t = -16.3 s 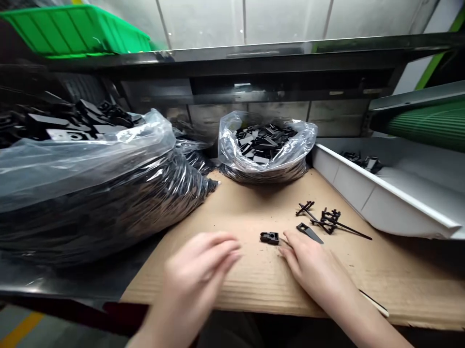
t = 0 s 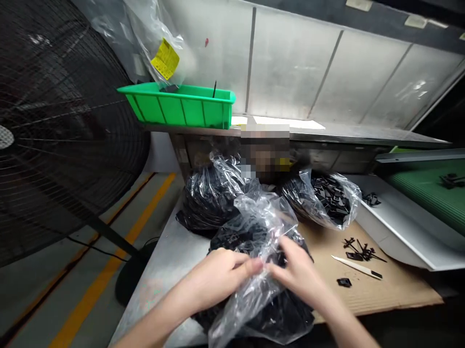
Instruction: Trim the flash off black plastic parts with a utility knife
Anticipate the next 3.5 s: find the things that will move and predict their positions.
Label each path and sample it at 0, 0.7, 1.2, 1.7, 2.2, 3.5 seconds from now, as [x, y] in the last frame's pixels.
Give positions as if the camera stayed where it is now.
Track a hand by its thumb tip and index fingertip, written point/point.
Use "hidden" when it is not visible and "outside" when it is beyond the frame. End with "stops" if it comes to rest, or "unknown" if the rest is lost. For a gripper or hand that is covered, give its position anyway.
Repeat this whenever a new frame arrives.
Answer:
large clear bag of black parts: [254, 276] [244, 291] [256, 270] stops
smaller clear bag of flat black parts: [323, 198] [323, 198] [323, 198] [325, 185] [327, 187] [341, 190]
right hand: [265, 267]/[266, 234] [338, 285]/[332, 284] [354, 205]/[351, 207] [352, 169]/[347, 169] [357, 182]/[353, 186] [308, 214]/[302, 206]

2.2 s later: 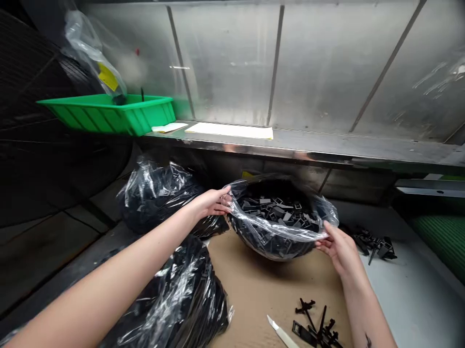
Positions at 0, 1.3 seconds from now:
smaller clear bag of flat black parts: [278, 220] [250, 236]
left hand: [234, 188]/[235, 192] [4, 305]/[3, 315]
right hand: [323, 223]/[318, 228] [203, 258]/[212, 243]

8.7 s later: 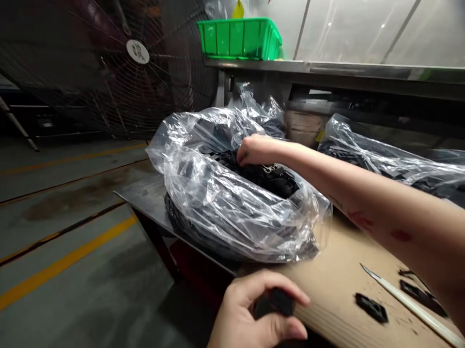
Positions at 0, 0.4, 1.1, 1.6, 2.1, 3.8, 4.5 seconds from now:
cream-handled utility knife: [411, 304] [411, 304] [411, 304] [411, 304] [411, 304] outside outside
black plastic block part: hidden [306, 308] [414, 332] outside [433, 346] hidden outside
black plastic block part: hidden [263, 156] outside outside outside hidden hidden
right hand: [239, 165]/[239, 164] [258, 150]/[253, 153] outside/[425, 323] outside outside [446, 312]/[434, 308] outside

